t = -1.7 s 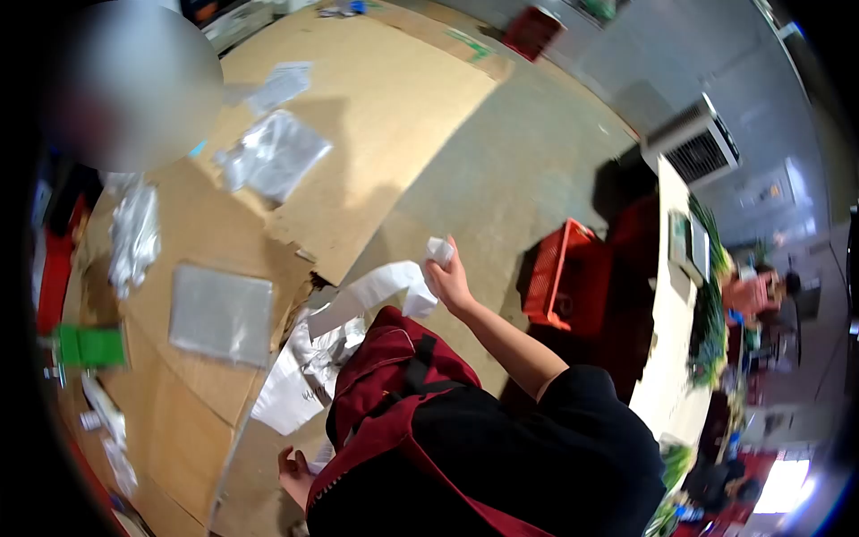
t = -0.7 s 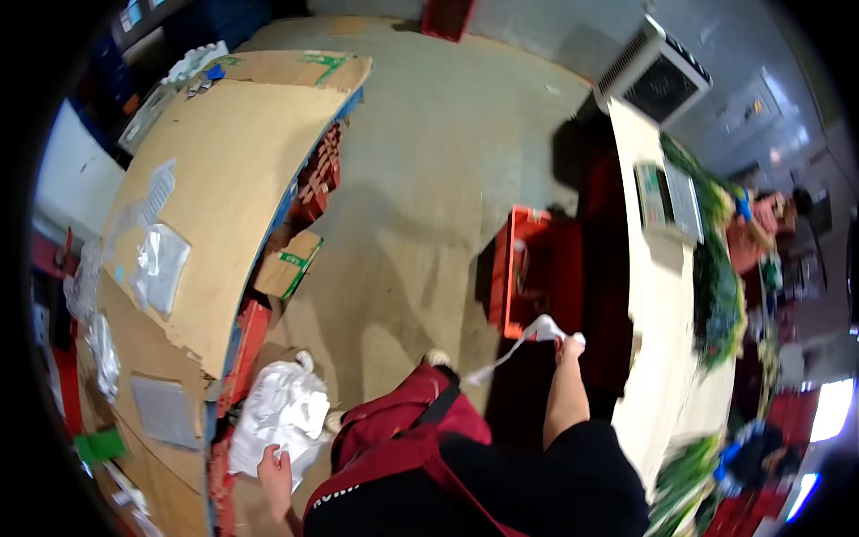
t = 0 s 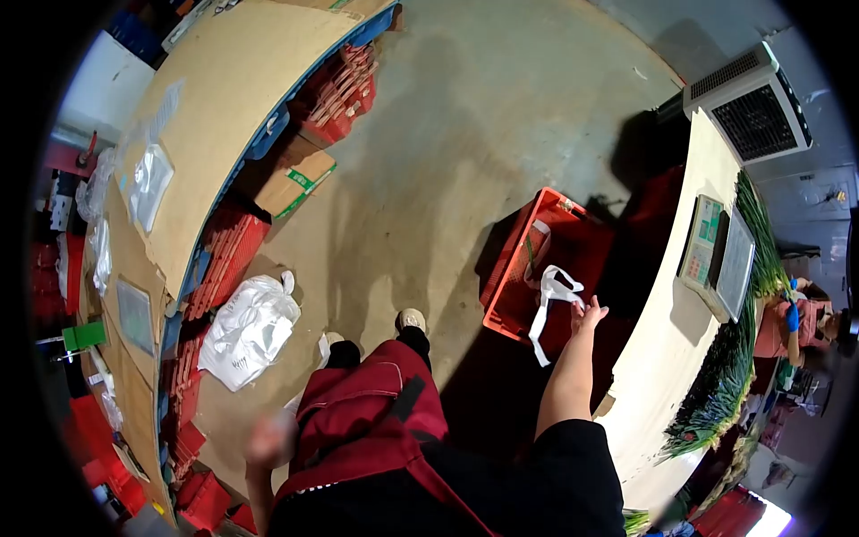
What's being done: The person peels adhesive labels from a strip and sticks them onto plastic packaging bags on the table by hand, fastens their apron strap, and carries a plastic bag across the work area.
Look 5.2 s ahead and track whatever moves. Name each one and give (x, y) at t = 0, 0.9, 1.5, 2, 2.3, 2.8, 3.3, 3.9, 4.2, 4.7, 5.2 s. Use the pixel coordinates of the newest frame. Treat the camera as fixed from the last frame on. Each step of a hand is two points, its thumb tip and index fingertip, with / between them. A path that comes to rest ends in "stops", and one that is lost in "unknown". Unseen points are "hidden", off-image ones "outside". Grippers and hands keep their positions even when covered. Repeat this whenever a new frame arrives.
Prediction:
strip of adhesive labels: (309, 383) (304, 463) (252, 444) (319, 400) (282, 411) (213, 427) (289, 432) (276, 424) (287, 421) (275, 421) (264, 413)
stack of clear plastic bags: (136, 315) (136, 315) (136, 315) (136, 315) (136, 315) (138, 317) (144, 322) (151, 319) (133, 327) (143, 318) (155, 319)
small white printed label: hidden (321, 284) (137, 329) (138, 329) (137, 327) (141, 328) (146, 326) (156, 321) (135, 328) (150, 324) (161, 325)
clear plastic bag with label: hidden hidden hidden hidden (127, 320) (130, 321) (136, 325) (145, 322) (127, 330) (138, 320) (150, 321)
left hand: (280, 431)/(274, 423) (293, 459)/(295, 461) (260, 470)/(269, 477) (366, 430)/(380, 428) (370, 436)/(380, 435) (208, 435)/(213, 436) (283, 436)/(291, 435) (272, 429)/(278, 427) (282, 427)/(289, 425) (269, 425)/(276, 425) (259, 420)/(264, 427)
right hand: (593, 297)/(606, 310) (323, 284)/(325, 265) (135, 319)/(136, 314) (140, 328)/(135, 320) (143, 314)/(137, 316) (123, 312)/(120, 309) (121, 305)/(120, 299) (121, 295)/(122, 292) (106, 305)/(106, 301) (117, 297)/(113, 294) (132, 312)/(122, 305)

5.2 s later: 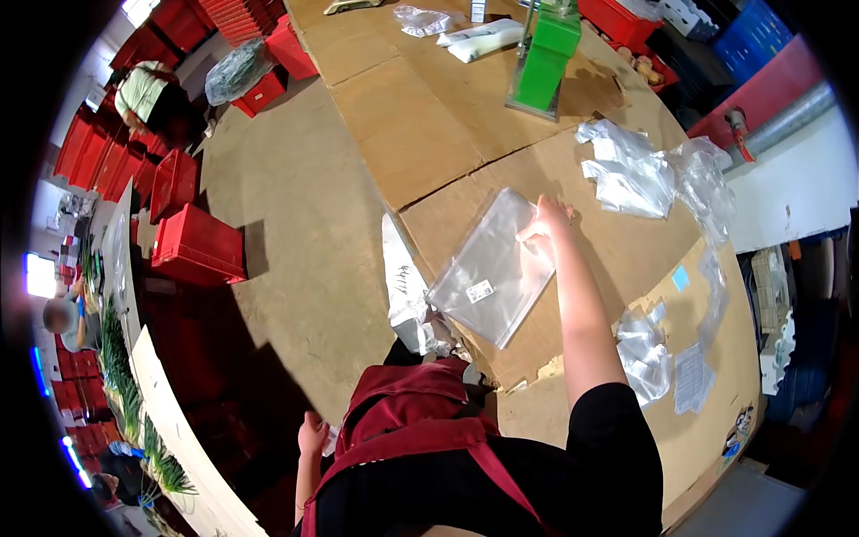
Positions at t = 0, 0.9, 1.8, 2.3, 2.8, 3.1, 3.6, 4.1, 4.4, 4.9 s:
strip of adhesive labels: (330, 438) (411, 347) (347, 335) (375, 374) (384, 368) (382, 369) (395, 346) (450, 337) (453, 353) (456, 355)
stack of clear plastic bags: (494, 266) (470, 317) (520, 294) stops
small white printed label: (479, 290) hidden (561, 275) (563, 277) (607, 244) stops
clear plastic bag with label: (494, 266) (471, 318) (522, 295) (513, 296) (513, 297) (517, 293) (603, 279) (606, 225) stops
left hand: (325, 424)/(317, 414) (412, 350)/(420, 337) (324, 345)/(314, 345) (384, 365)/(375, 360) (375, 362)/(381, 367) (376, 355)/(382, 364) (386, 346)/(392, 344) (441, 331)/(446, 333) (448, 338)/(452, 337) (453, 352)/(451, 345)
right hand: (524, 238)/(546, 205) (493, 294)/(501, 245) (532, 319)/(537, 320) (499, 344)/(515, 310) (499, 336)/(504, 332) (504, 328)/(510, 326) (674, 318)/(681, 300) (470, 333)/(470, 318) (480, 330)/(478, 313) (468, 344)/(468, 341)

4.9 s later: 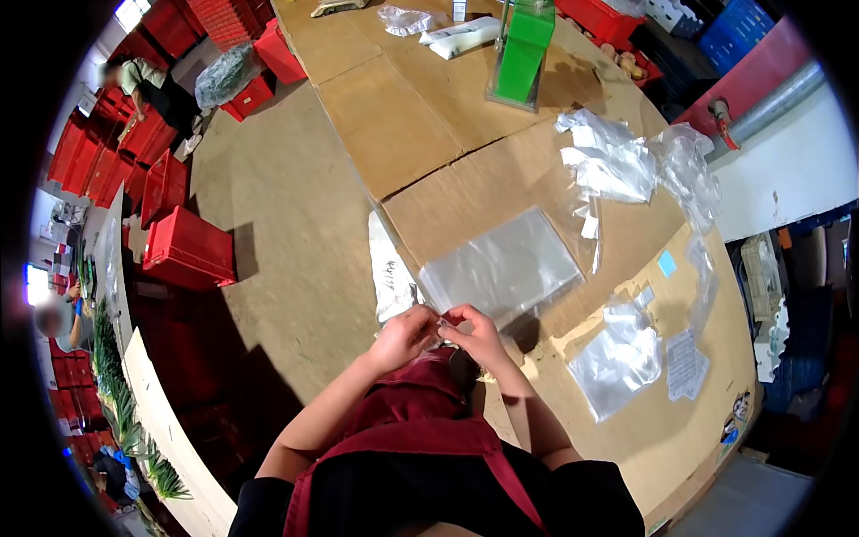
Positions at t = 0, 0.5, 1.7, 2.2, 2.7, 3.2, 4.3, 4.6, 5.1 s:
strip of adhesive labels: (438, 336) (424, 333) (424, 344) (433, 329) (398, 338) (365, 346) (396, 351) (443, 348) (441, 351)
clear plastic bag with label: hidden hidden (528, 265) (520, 264) (517, 263) (516, 266) (563, 250) (537, 246) (537, 246)
left hand: (434, 332)/(432, 324) (426, 325)/(424, 322) (428, 326)/(424, 325) (441, 319)/(435, 313) (397, 327)/(397, 316) (370, 331)/(375, 318) (405, 339)/(394, 345) (449, 347)/(453, 335) (443, 351)/(442, 345)
right hand: (449, 324)/(449, 322) (438, 320)/(441, 314) (588, 259)/(588, 254) (452, 316)/(456, 315) (502, 288)/(516, 265) (524, 293)/(538, 264) (620, 244)/(629, 240) (476, 310)/(480, 302) (529, 284)/(535, 278)

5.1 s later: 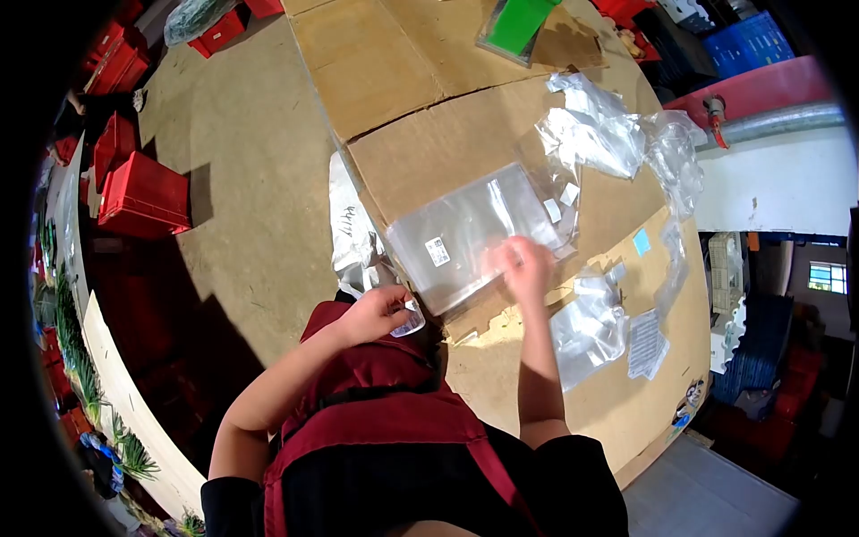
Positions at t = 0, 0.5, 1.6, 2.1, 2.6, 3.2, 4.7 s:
strip of adhesive labels: (405, 317) (395, 318) (397, 312) (396, 309) (405, 302) (368, 301) (259, 324)
clear plastic bag with label: (537, 215) (552, 187) (564, 179) stops
clear plastic bag with label: hidden hidden (483, 238) (575, 214) (530, 240) stops
left hand: (408, 317)/(406, 309) (394, 317)/(394, 309) (437, 274)/(422, 288) (423, 295)/(415, 297) (412, 295)/(415, 288) (378, 290)/(366, 297) (254, 402)/(251, 389)
right hand: (506, 249)/(513, 243) (576, 220)/(580, 223) (486, 274)/(494, 265) (614, 241)/(645, 245) (419, 292)/(425, 287) (439, 270)/(454, 250) (429, 459)/(434, 471)

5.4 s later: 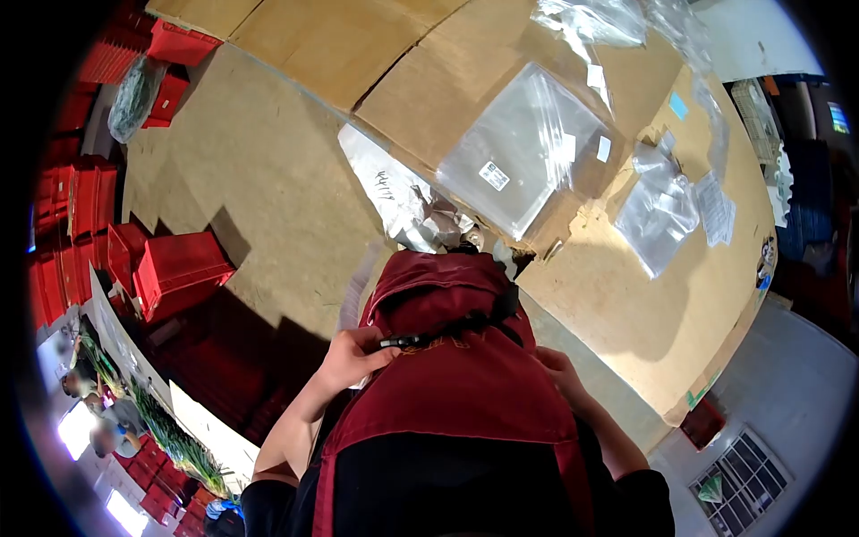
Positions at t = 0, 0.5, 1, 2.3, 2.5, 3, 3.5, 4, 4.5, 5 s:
strip of adhesive labels: (354, 298) (366, 316) (385, 285) (392, 302) (383, 298) (386, 296) (399, 302) (402, 301) (414, 286) (346, 319)
left hand: (392, 355)/(384, 351) (430, 352)/(425, 341) (417, 359)/(430, 344) (426, 343)/(419, 349) (394, 322)/(389, 334) (413, 341)/(401, 348) (429, 357)/(418, 356) (507, 343)/(493, 325) (497, 353)/(485, 333) (368, 389)/(356, 371)
right hand: (527, 358)/(538, 372) (520, 355)/(528, 369) (502, 351)/(508, 363) (446, 354)/(455, 342) (449, 356)/(458, 338) (463, 339)/(465, 336) (521, 277)/(511, 299) (495, 270)/(499, 288) (544, 281)/(544, 302) (536, 351)/(543, 369)

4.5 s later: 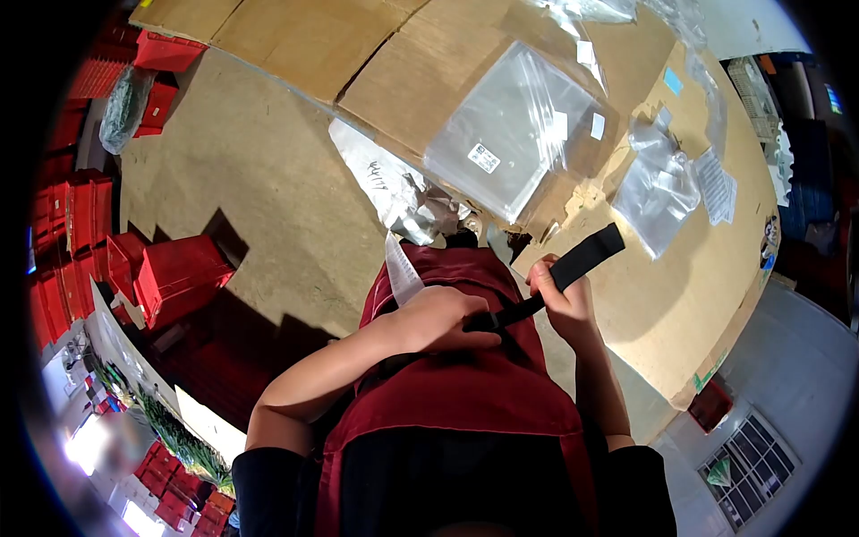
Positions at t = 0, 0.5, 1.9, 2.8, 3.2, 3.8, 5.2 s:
strip of adhesive labels: (401, 275) (335, 313) (350, 301) (338, 315) (288, 343) (317, 379) (342, 318)
left hand: (490, 343)/(477, 322) (360, 385)/(348, 366) (376, 341)/(371, 340) (371, 368)/(364, 363) (353, 442)/(347, 415) (326, 359)/(325, 355) (379, 372)/(367, 368)
right hand: (538, 265)/(538, 287) (533, 339)/(542, 357) (522, 459)/(497, 411) (565, 505)/(535, 505) (627, 458)/(609, 470) (610, 329)/(569, 320) (536, 354)/(534, 357)

